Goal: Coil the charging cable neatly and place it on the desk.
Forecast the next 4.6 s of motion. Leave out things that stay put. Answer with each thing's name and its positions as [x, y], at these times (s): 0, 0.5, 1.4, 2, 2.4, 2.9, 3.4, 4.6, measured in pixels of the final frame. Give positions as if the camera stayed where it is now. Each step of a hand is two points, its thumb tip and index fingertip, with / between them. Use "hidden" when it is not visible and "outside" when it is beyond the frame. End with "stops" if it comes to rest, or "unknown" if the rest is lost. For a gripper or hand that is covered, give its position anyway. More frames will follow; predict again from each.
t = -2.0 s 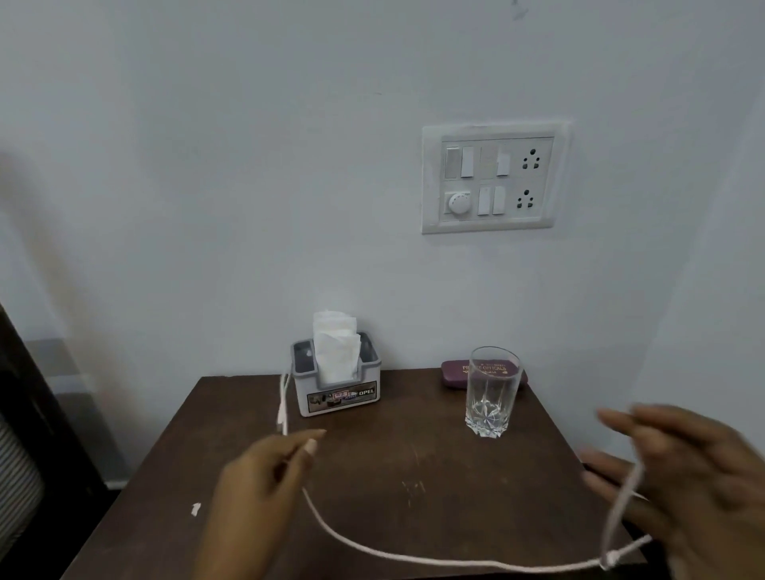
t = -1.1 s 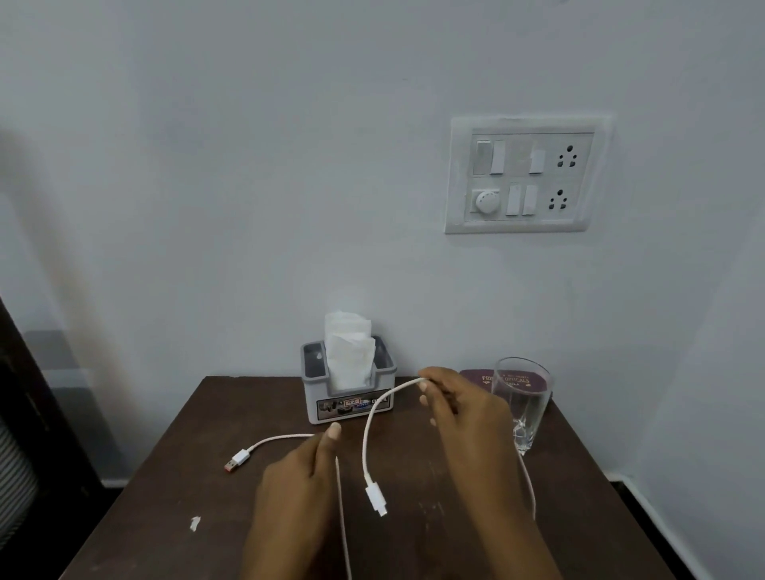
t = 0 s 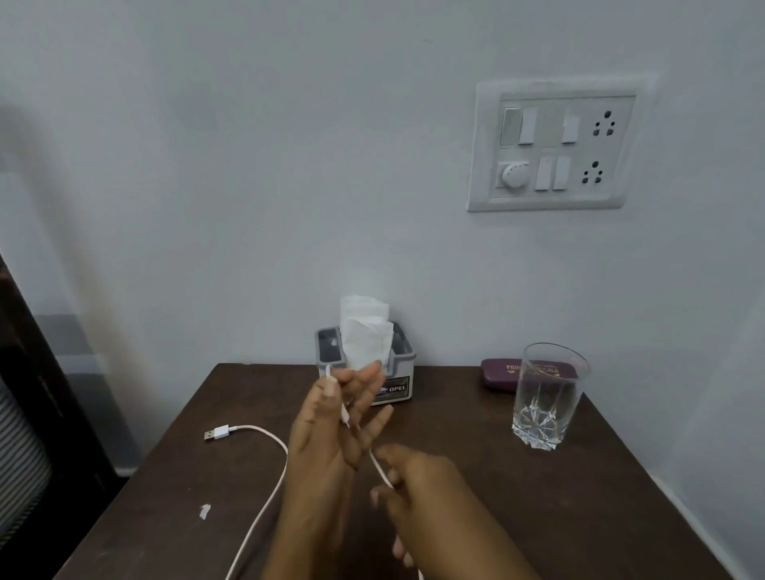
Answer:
white charging cable: [373, 460] [414, 430] [357, 434] [396, 472] [354, 422] [353, 412] [384, 480] [324, 437]
left hand: [336, 380]/[362, 374] [410, 436]/[402, 460] [309, 381]/[323, 388] [407, 453]/[424, 490] [329, 385]/[350, 391] [377, 411]/[393, 433] [397, 439]/[406, 478] [304, 398]/[327, 410]
right hand: [371, 479]/[360, 454] [440, 450]/[429, 411] [362, 473]/[362, 447] [419, 422]/[413, 409] [405, 425]/[392, 407] [392, 466]/[379, 446] [417, 418]/[406, 423] [458, 434]/[419, 375]

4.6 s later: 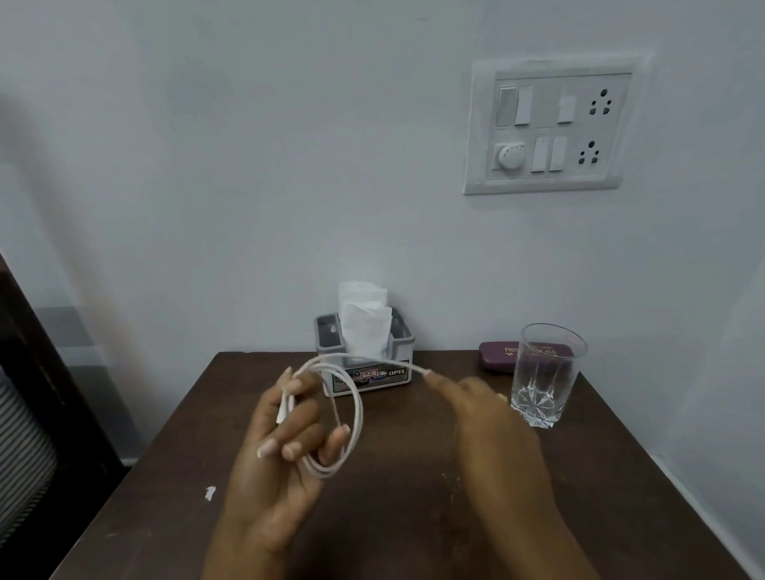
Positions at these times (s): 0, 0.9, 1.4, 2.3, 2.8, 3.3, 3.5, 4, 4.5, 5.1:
white charging cable: [325, 416] [348, 451] [315, 424] [388, 444] [379, 440] [396, 438] [398, 435] [386, 436] [404, 441] [411, 443]
left hand: [305, 379]/[328, 388] [334, 396]/[351, 426] [301, 367]/[326, 383] [374, 382]/[388, 414] [363, 381]/[370, 418] [368, 381]/[370, 427] [378, 389]/[387, 422] [365, 388]/[386, 417] [382, 391]/[397, 413] [380, 396]/[392, 432]
right hand: [457, 412]/[418, 355] [540, 404]/[523, 339] [350, 501]/[347, 479] [405, 399]/[406, 401] [421, 395]/[392, 400] [401, 430]/[387, 419] [415, 396]/[394, 411] [402, 421]/[401, 420] [437, 404]/[438, 417] [433, 448]/[418, 429]

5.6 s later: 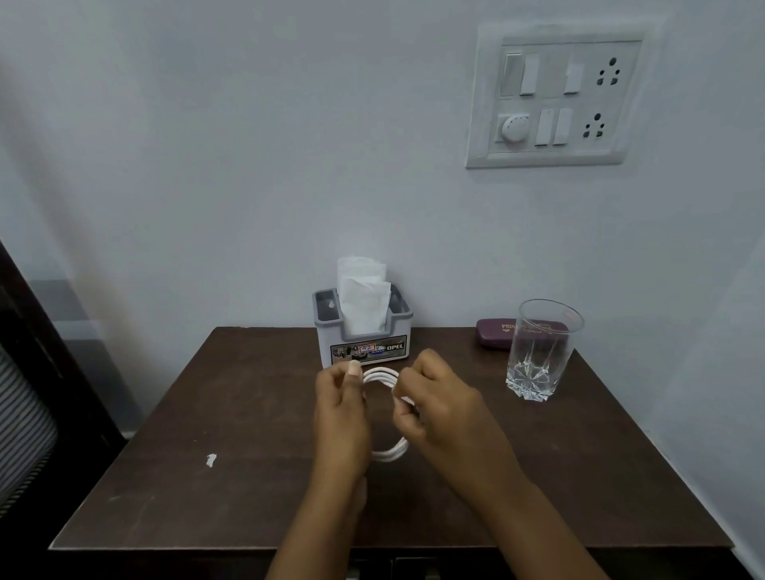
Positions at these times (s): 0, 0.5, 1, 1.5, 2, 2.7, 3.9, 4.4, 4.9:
white charging cable: [382, 414] [386, 414] [393, 407] [405, 404] [416, 421] [427, 416] [420, 395] [401, 380] [387, 397]
left hand: [352, 361]/[363, 364] [376, 353]/[383, 377] [369, 349]/[376, 379] [370, 365]/[379, 360] [357, 350]/[326, 344] [396, 371]/[416, 409] [374, 367]/[386, 400] [387, 365]/[404, 353] [371, 368]/[389, 365]
right hand: [403, 397]/[406, 402] [408, 398]/[412, 398] [385, 382]/[414, 389] [410, 366]/[396, 365] [416, 386]/[406, 380] [422, 377]/[422, 374] [434, 369]/[437, 370] [431, 362]/[431, 356] [411, 386]/[426, 387]

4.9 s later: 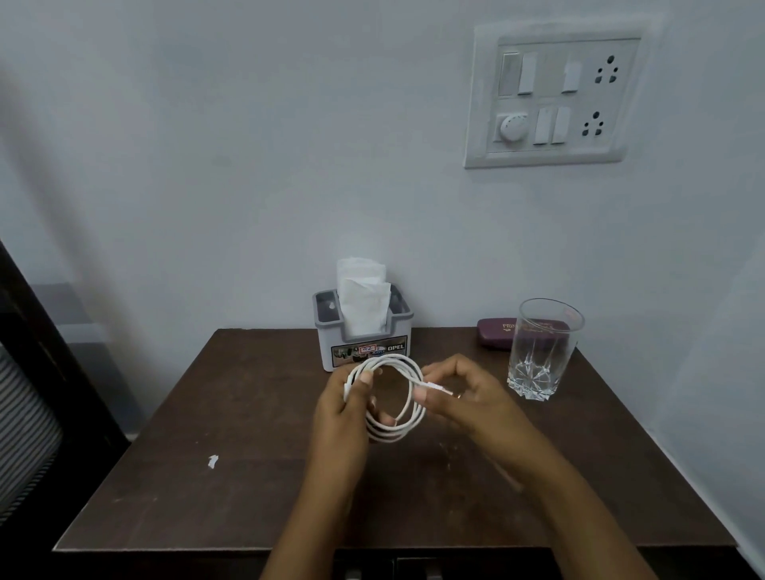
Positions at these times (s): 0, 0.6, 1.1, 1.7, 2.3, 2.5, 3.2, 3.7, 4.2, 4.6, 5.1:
white charging cable: [387, 397] [390, 389] [400, 388] [405, 394] [402, 397] [394, 403] [392, 387] [394, 394] [346, 412] [331, 439] [333, 445]
left hand: [371, 369]/[388, 365] [369, 363]/[386, 359] [364, 365]/[397, 368] [386, 386]/[401, 366] [392, 392]/[398, 367] [382, 391]/[387, 374] [369, 377]/[389, 365] [379, 388]/[397, 378] [330, 409]/[335, 393] [317, 437]/[317, 408] [315, 432]/[305, 402]
right hand: [410, 386]/[426, 387] [411, 391]/[413, 376] [412, 384]/[402, 372] [410, 387]/[397, 371] [408, 386]/[394, 372] [397, 394]/[386, 380] [419, 385]/[400, 358] [414, 390]/[408, 367] [358, 409]/[358, 385] [344, 434]/[334, 410] [351, 429]/[346, 421]

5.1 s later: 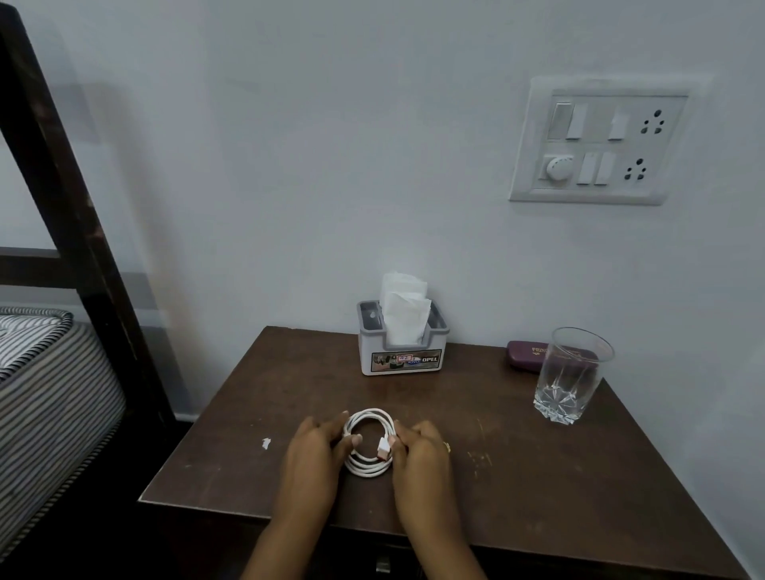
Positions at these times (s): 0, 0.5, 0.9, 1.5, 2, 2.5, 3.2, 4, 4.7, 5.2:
white charging cable: [369, 442] [366, 436] [366, 436] [365, 444] [370, 443] [373, 438] stops
grey tissue holder with tissues: [403, 334] [403, 334] [403, 334] [403, 334] [403, 334] [403, 334] [403, 334] [403, 334] [396, 332] [376, 344]
left hand: [357, 428]/[349, 401] [327, 398]/[325, 389] [347, 333]/[350, 334] [367, 451]/[349, 427] [352, 441]/[336, 403] [362, 428]/[350, 401] [376, 433]/[363, 393] [364, 427]/[356, 389] [354, 318]/[375, 324] [322, 324]/[336, 330]
right hand: [390, 430]/[384, 422] [421, 411]/[416, 404] [455, 348]/[464, 344] [370, 477]/[358, 469] [367, 496]/[368, 459] [376, 467]/[375, 415] [402, 430]/[409, 397] [393, 442]/[425, 403] [438, 341]/[436, 336] [424, 360]/[427, 350]

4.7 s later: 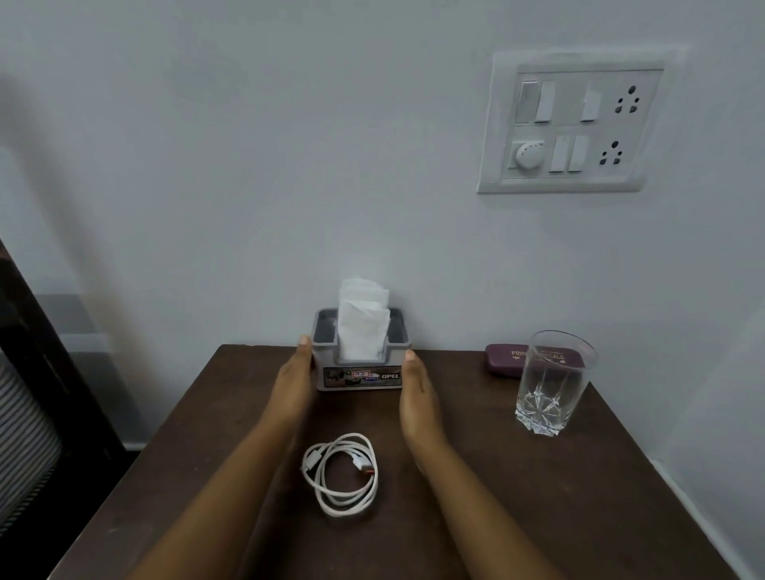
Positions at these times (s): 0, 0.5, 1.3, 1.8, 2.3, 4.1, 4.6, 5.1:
grey tissue holder with tissues: [361, 346] [338, 362] stops
clear drinking glass: [553, 383] [553, 383] [556, 384] [510, 434] [476, 454] [476, 454] [479, 453] [483, 453]
maroon glasses case: [533, 361] [533, 361] [533, 361] [533, 361] [533, 361] [466, 383] stops
left hand: [310, 335]/[336, 340] [270, 346]/[293, 348] [530, 379]/[552, 379] unknown
right hand: [407, 354]/[406, 346] [390, 379]/[395, 364] [543, 421]/[553, 380] [509, 483]/[515, 423] [498, 493]/[517, 440] [519, 387]/[531, 364] unknown

